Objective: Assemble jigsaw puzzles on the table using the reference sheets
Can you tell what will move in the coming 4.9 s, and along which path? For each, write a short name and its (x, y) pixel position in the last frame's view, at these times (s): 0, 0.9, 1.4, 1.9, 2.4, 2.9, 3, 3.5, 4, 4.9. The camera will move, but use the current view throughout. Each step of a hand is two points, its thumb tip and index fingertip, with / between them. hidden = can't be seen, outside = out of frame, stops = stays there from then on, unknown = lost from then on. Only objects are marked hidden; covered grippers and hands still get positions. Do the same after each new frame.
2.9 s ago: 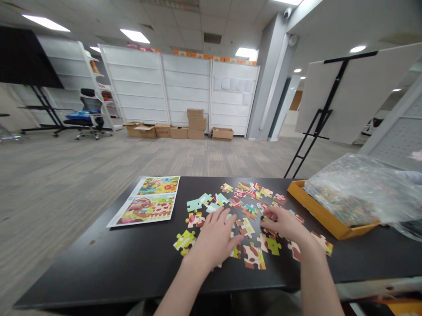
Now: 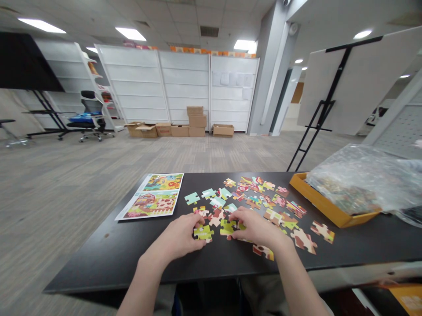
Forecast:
lime green puzzle piece: (204, 233) (218, 226) (227, 221) stops
green and yellow edge puzzle piece: (239, 227) (249, 230) hidden hidden hidden hidden hidden hidden (244, 224) (242, 225)
cow-spotted edge puzzle piece: (263, 251) (263, 251) (265, 244) (265, 240) (261, 233) (262, 227) (262, 225) (264, 224) (259, 224) (259, 224)
green grass puzzle piece: hidden (277, 231) (278, 228) (280, 228) (278, 224) (281, 225) (282, 225) (285, 226) stops
left hand: (206, 240)/(204, 228) (247, 240)/(250, 223) (265, 257)/(265, 244) (262, 245)/(262, 239) (260, 239)/(256, 232) (263, 232)/(257, 226) (262, 231)/(258, 224) (263, 235)/(263, 229) (238, 237)/(242, 230) (232, 230)/(235, 225)
right hand: (234, 236)/(231, 224) (276, 238)/(272, 226) (275, 235)/(271, 225) (278, 236)/(273, 225) (272, 227)/(268, 224) (275, 227)/(274, 225) (276, 226)/(275, 224) (283, 236)/(276, 222) (287, 208)/(286, 208) (281, 188)/(284, 186)

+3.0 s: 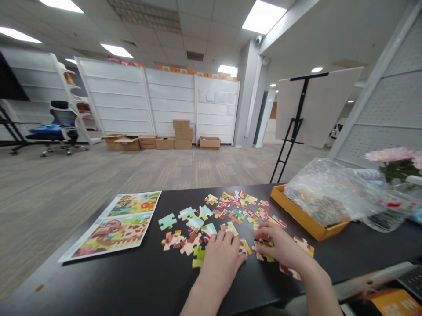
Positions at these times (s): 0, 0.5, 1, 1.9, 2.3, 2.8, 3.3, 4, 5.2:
pink and brown corner puzzle piece: (264, 204) (264, 204) (264, 204) (264, 202) (214, 232) (200, 246) (166, 273) (205, 288) (206, 260)
pink and green edge puzzle piece: hidden hidden hidden hidden hidden hidden (260, 211) (258, 209) (223, 250)
left hand: (245, 254)/(240, 247) (245, 261)/(245, 253) (217, 267)/(222, 256) (210, 259)/(214, 252) (208, 242)/(203, 218) (204, 257)/(207, 240) (164, 286)/(172, 259) (203, 308)/(213, 278) (203, 271)/(211, 252)
right hand: (259, 246)/(257, 244) (267, 258)/(259, 241) (268, 224)/(268, 225) (263, 202)/(266, 199) (218, 223)/(225, 220) (207, 234)/(211, 231) (256, 214)/(258, 208) (258, 209)/(257, 202) (215, 236)/(220, 239)

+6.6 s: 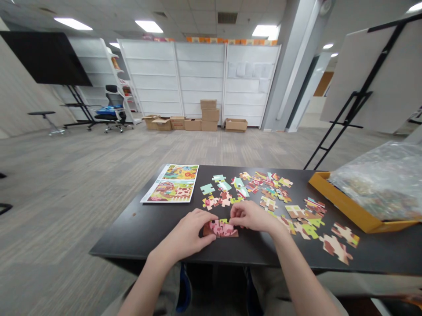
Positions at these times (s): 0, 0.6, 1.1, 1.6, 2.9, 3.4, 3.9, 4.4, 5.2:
pink and brown corner puzzle piece: (212, 229) (216, 227) (219, 229) (237, 233) stops
green grass puzzle piece: hidden hidden hidden hidden hidden hidden (273, 213) (305, 192) (330, 202)
left hand: (211, 236)/(218, 222) (222, 235)/(224, 223) (223, 238)/(222, 228) (213, 214)/(213, 210) (229, 222)/(226, 226) stops
right hand: (230, 223)/(234, 221) (231, 224)/(234, 221) (231, 230)/(234, 224) (230, 230)/(234, 224) (280, 196)/(279, 198) (275, 223)/(274, 212) (273, 223)/(274, 215) (311, 191)/(309, 192) (336, 199)/(333, 204)

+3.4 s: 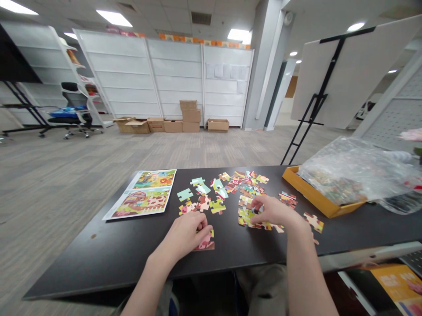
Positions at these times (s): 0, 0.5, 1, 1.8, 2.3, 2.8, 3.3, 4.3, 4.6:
pink, cream and yellow puzzle piece: (187, 208) (187, 208) (187, 208) (187, 208) (187, 208) (188, 209) (188, 209) (209, 208) (212, 209)
green grass puzzle piece: hidden (250, 212) (278, 187) (299, 195) (304, 206) stops
left hand: (209, 227)/(202, 232) (208, 226)/(202, 232) (207, 228)/(200, 234) (209, 226)/(201, 232) (209, 226)/(201, 232) (201, 213)/(199, 214) (184, 207)/(182, 206) (204, 205)/(201, 203) (210, 212)/(208, 207)
right hand: (253, 221)/(252, 211) (251, 222)/(252, 214) (283, 187)/(282, 187) (304, 191)/(302, 196) (303, 202)/(307, 206) (263, 213)/(262, 209) (246, 223)/(247, 217) (215, 214)/(218, 216) (215, 209)/(219, 209)

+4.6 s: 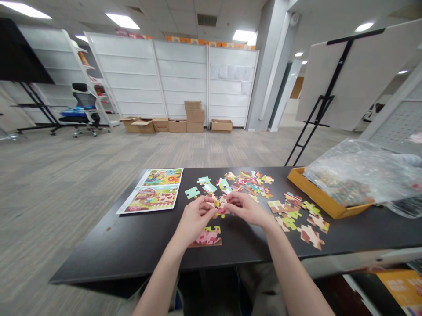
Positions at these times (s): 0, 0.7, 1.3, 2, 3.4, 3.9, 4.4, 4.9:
pink and brown corner puzzle piece: (198, 240) (198, 240) (191, 240) (189, 240) (203, 237) stops
pink, cream and yellow puzzle piece: (220, 206) (222, 208) (197, 220) (195, 221) (238, 229) stops
cream and dark brown puzzle piece: (211, 201) (211, 201) hidden hidden (211, 200) (202, 206) (204, 206) (225, 206)
left hand: (218, 209)/(215, 204) (192, 246)/(197, 221) (193, 246)/(197, 212) (193, 247)/(198, 220) (212, 212)/(211, 206) (200, 211)/(199, 209) (201, 211)/(201, 204) (226, 211)/(225, 200)
right hand: (223, 206)/(226, 207) (224, 206)/(226, 204) (199, 218)/(202, 214) (197, 217)/(199, 216) (239, 227)/(241, 220) (238, 225)/(238, 217) (233, 218)/(235, 215) (230, 203)/(233, 206)

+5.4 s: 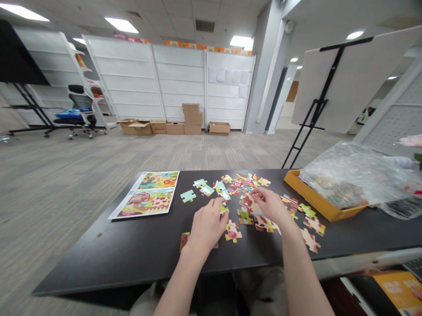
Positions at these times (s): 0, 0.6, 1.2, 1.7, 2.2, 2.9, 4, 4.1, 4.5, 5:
cream and dark brown puzzle piece: (253, 202) (282, 208) hidden hidden hidden hidden hidden hidden hidden hidden
left hand: (225, 212)/(225, 203) (220, 218)/(221, 218) (214, 219)/(216, 218) (201, 220)/(202, 220) (202, 221)/(203, 221) (195, 224)/(195, 226) (211, 245)/(212, 232) (211, 244)/(211, 232) stops
right hand: (253, 196)/(250, 198) (285, 201)/(282, 201) (275, 198)/(275, 197) (263, 197)/(264, 195) (262, 197)/(263, 194) (266, 199)/(267, 198) (291, 208)/(288, 208) (302, 207)/(296, 206) (321, 211)/(318, 212) (296, 211)/(297, 209)

